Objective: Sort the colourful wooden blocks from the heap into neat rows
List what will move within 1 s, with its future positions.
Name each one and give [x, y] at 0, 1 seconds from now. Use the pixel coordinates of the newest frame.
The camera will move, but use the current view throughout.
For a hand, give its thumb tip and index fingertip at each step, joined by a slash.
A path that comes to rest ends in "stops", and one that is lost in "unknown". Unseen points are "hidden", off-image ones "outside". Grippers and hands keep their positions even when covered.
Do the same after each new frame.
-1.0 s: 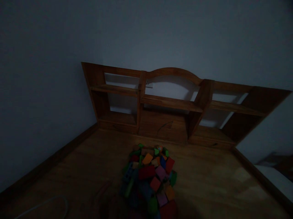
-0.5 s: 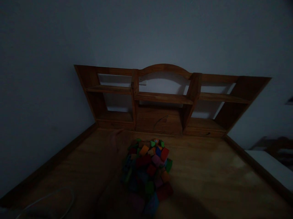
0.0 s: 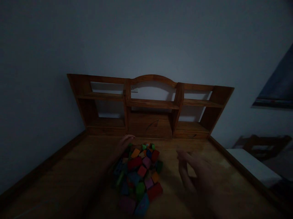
left hand: [131, 138]/[134, 138] [132, 141]/[135, 145]
right hand: [180, 161]/[174, 154] [158, 157]/[158, 147]

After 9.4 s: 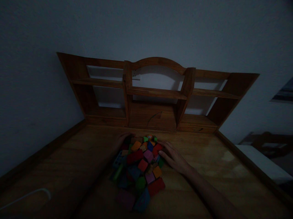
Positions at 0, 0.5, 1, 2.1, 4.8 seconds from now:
light green wooden block: [155, 139] [155, 139] [155, 139] [155, 139] [177, 135]
right hand: [160, 152]/[157, 142] [160, 153]/[157, 143] [160, 153]/[157, 142] [161, 152]/[158, 141] [179, 132]/[181, 132]

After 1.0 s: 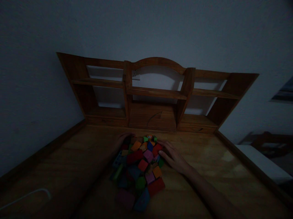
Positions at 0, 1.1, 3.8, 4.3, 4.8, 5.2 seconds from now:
light green wooden block: [154, 139] [154, 139] [177, 135] [170, 132] stops
right hand: [160, 153]/[156, 142] [161, 152]/[158, 141] [179, 132]/[181, 132] [173, 131]/[175, 130] [172, 134]/[173, 131] [172, 134]/[175, 131]

